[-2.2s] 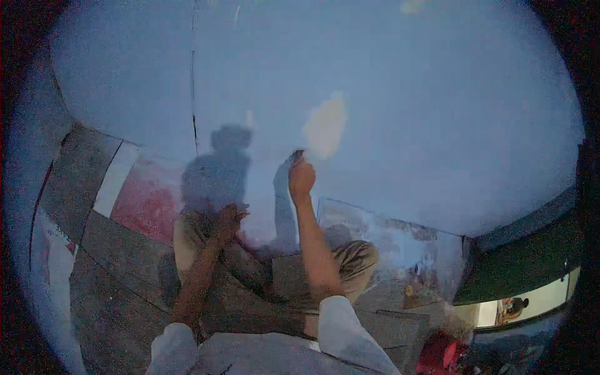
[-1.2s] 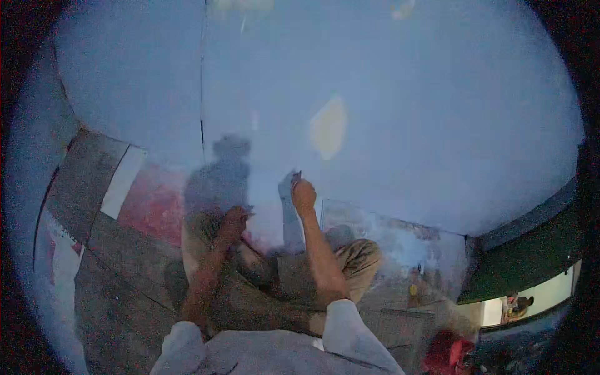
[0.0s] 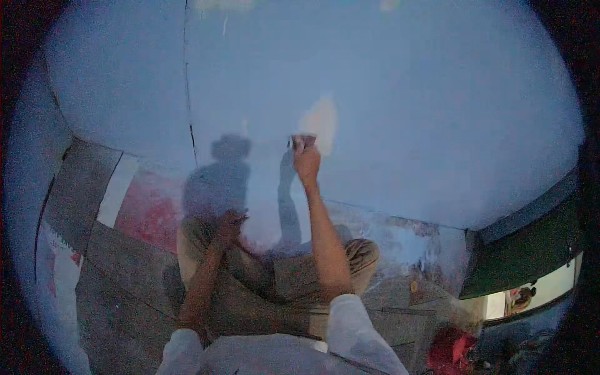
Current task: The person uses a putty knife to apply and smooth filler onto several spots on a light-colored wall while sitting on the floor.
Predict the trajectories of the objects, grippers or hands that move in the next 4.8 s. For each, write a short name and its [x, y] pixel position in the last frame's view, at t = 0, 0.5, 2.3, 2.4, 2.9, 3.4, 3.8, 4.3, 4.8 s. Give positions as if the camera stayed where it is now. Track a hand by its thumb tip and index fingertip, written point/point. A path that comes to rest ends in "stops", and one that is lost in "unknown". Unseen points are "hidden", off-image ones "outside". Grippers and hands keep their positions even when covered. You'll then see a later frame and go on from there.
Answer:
flat brownish putty blade: [303, 142] [305, 137] [276, 230] [278, 229] [273, 224] stops
left hand: [243, 223]/[247, 214] [243, 225]/[247, 217] [231, 224]/[236, 218] [232, 225]/[237, 219] [233, 226]/[236, 215] [233, 221]/[233, 212] [236, 219]/[239, 210] [228, 214]/[233, 201] [229, 219]/[229, 208]
right hand: [297, 144]/[301, 142] [301, 134]/[297, 140] [271, 239]/[279, 236] [275, 238]/[280, 233] [274, 235]/[276, 232] stops

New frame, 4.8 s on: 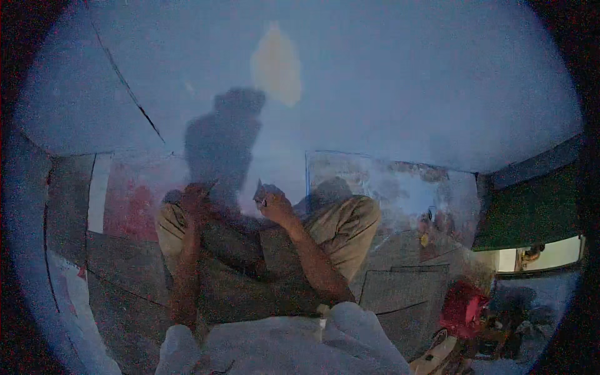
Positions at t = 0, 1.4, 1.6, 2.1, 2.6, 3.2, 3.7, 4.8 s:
thin dark scraper blade: [211, 186] [221, 195] [224, 192] [219, 193] [217, 198] [225, 191] [218, 200] [225, 192]
left hand: [211, 199]/[209, 187] [218, 203]/[217, 192] stops

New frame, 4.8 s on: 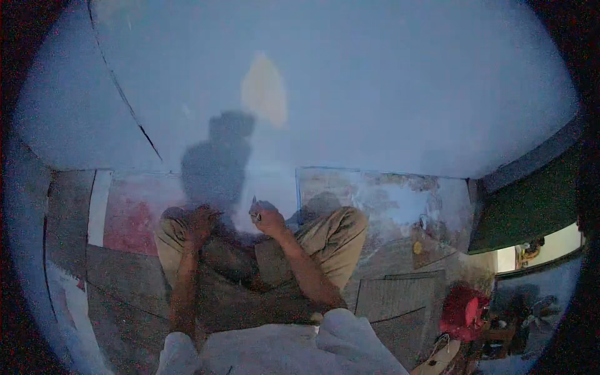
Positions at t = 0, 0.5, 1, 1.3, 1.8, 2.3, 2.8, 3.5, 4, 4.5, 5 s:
left hand: [210, 222]/[209, 211] [210, 222]/[210, 211] [211, 221]/[210, 212] [208, 220]/[208, 212] [210, 221]/[210, 212] [209, 219]/[211, 212] [214, 215]/[212, 209] [205, 219]/[202, 212] [201, 209]/[204, 205] [200, 217]/[202, 206] unknown

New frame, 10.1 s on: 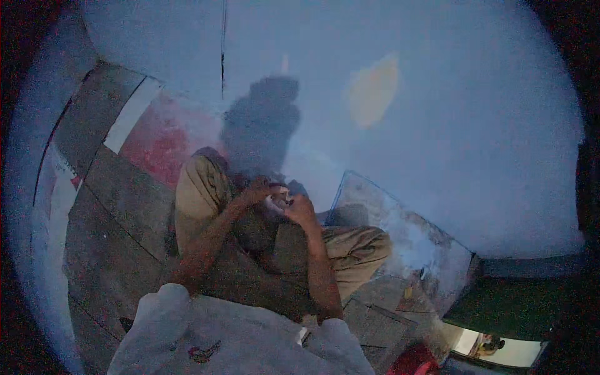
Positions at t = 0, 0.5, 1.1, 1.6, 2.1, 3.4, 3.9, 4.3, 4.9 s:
flat brownish putty blade: [282, 200] [286, 190] [290, 192] [281, 195] [278, 194] [300, 198] [303, 200] [304, 197] [296, 201]
thin dark scraper blade: [276, 185] [268, 183] [269, 187] [272, 183] [262, 185] [282, 185] [289, 188] [291, 185] [282, 187]
left hand: [276, 189]/[280, 178] [263, 184]/[268, 174] [272, 180]/[272, 173] [275, 189]/[275, 182] [267, 189]/[257, 180] [291, 189]/[284, 192] [292, 193]/[293, 194] [294, 193]/[296, 190] [285, 188]/[282, 186]
right hand: [276, 203]/[287, 202] [281, 190]/[284, 183] [288, 189]/[290, 190] [292, 188]/[295, 192] [290, 188]/[291, 187] [303, 189]/[305, 186] [301, 192]/[304, 186] [302, 191]/[302, 186] [294, 192]/[297, 186]

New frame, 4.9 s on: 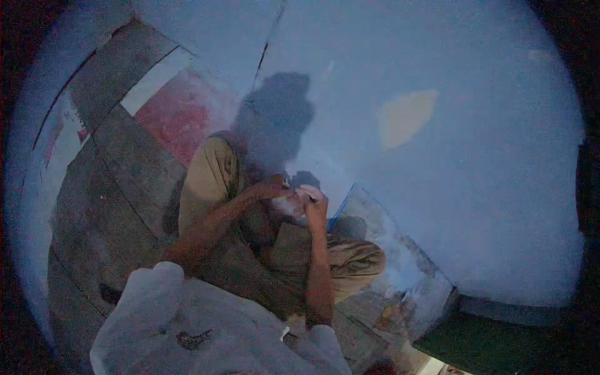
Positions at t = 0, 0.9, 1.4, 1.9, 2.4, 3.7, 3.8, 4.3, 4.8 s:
flat brownish putty blade: [299, 201] [297, 197] [296, 195] [306, 196] [302, 196] [294, 199] [296, 202] [285, 201] [278, 197]
thin dark scraper blade: [287, 184] [283, 184] [281, 184] [291, 186] [284, 182] [275, 186] [277, 189] [268, 189] [264, 187]
left hand: [290, 186]/[286, 183] [289, 196]/[285, 186] [289, 185]/[285, 182] [289, 195]/[289, 192] [285, 188]/[284, 186] [276, 188]/[269, 184] [276, 189]/[267, 186] [271, 195]/[260, 186] [264, 194]/[261, 180]
right hand: [300, 191]/[303, 187] [304, 188]/[307, 186] [301, 189]/[301, 196] [299, 188]/[301, 191] [302, 191]/[301, 200] [287, 201]/[293, 193] [287, 201]/[295, 195] [280, 200]/[292, 187] [278, 202]/[289, 187]

